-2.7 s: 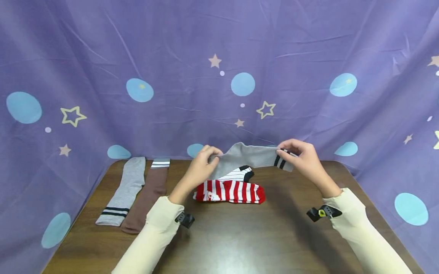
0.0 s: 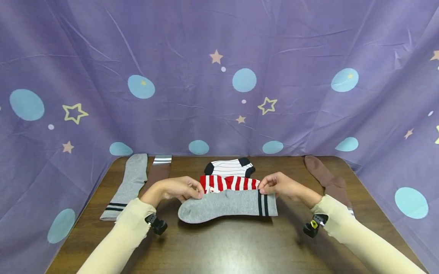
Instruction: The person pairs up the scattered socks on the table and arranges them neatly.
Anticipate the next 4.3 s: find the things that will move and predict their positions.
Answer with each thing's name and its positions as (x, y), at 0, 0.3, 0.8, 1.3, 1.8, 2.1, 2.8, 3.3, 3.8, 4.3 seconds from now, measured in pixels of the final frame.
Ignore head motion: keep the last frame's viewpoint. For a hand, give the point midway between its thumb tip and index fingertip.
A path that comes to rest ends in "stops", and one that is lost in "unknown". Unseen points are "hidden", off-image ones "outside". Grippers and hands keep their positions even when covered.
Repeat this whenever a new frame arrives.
gray sock with black stripes: (228, 203) (227, 207) (226, 209) (224, 212) (219, 217) (220, 216) (227, 213) (225, 208) (226, 212) (226, 214)
left hand: (196, 198) (196, 202) (194, 206) (188, 208) (183, 212) (184, 210) (190, 207) (190, 201) (190, 205) (187, 210)
right hand: (255, 191) (255, 197) (256, 203) (258, 203) (256, 206) (258, 208) (264, 209) (260, 203) (263, 207) (264, 206)

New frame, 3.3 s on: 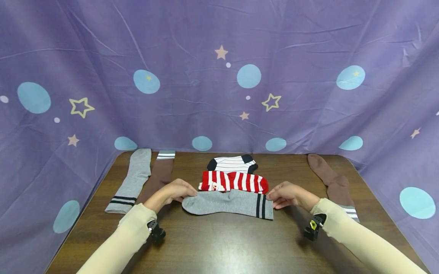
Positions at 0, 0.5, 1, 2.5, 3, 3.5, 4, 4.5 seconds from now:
gray sock with black stripes: (228, 202) (229, 206) (229, 208) (216, 216) (216, 214) (193, 203) stops
left hand: (192, 196) (193, 200) (190, 205) (188, 207) (186, 207) (175, 196) (135, 186) (125, 205)
right hand: (262, 199) (265, 204) (266, 203) (267, 207) (267, 207) (255, 193) (211, 169) (177, 165)

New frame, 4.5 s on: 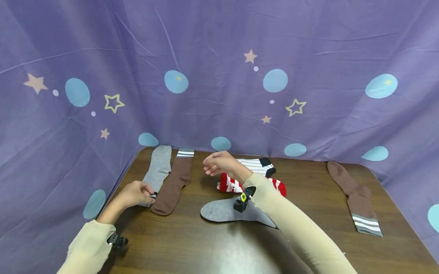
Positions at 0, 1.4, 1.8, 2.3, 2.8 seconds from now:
gray sock with black stripes: (156, 174) (157, 168) (152, 175) (151, 172) (158, 152)
left hand: (148, 198) (148, 189) (142, 179) (130, 159) (119, 139)
right hand: (199, 164) (152, 181) (157, 184) (157, 170) (165, 149)

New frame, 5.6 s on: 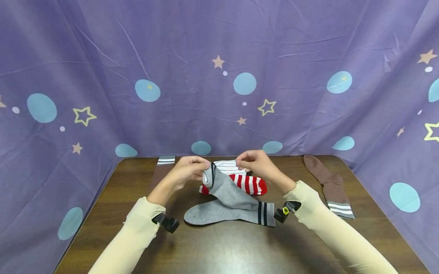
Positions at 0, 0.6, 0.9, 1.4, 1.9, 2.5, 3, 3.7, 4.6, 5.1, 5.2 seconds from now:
gray sock with black stripes: (228, 190) (234, 190) (235, 189) (235, 187) (237, 172) (233, 166) (228, 167) (230, 173) (224, 172) stops
left hand: (205, 166) (217, 164) (219, 165) (222, 163) (223, 169) (216, 176) (205, 169) (202, 187) (192, 176) stops
right hand: (231, 164) (218, 168) (224, 165) (225, 162) (231, 149) (249, 138) (257, 151) (255, 153) (256, 163) (256, 167) (257, 167)

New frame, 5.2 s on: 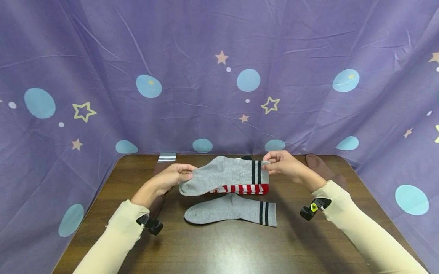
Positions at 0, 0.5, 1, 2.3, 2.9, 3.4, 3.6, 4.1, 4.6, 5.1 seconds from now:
gray sock with black stripes: (224, 172) (226, 174) (229, 176) (233, 198) (232, 202) (233, 204) stops
left hand: (191, 175) (193, 174) (196, 176) (198, 195) (198, 200) (198, 203) (195, 204) (192, 204) stops
right hand: (259, 167) (255, 166) (259, 168) (261, 189) (262, 196) (261, 199) (260, 199) (260, 201) (262, 204) (263, 204)

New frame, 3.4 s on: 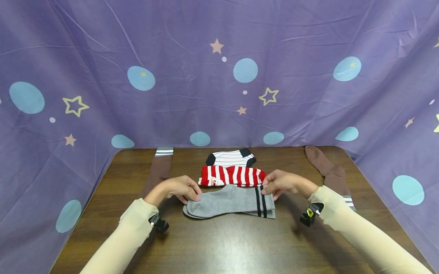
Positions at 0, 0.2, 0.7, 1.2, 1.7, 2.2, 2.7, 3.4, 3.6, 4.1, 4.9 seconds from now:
left hand: (195, 198) (193, 199) (190, 199) (191, 200) (189, 199) (190, 201) (190, 198) (192, 193) (192, 193) (193, 193) (199, 172)
right hand: (259, 193) (259, 193) (258, 195) (260, 198) (261, 197) (262, 200) (262, 197) (262, 191) (262, 191) (261, 191) (267, 180)

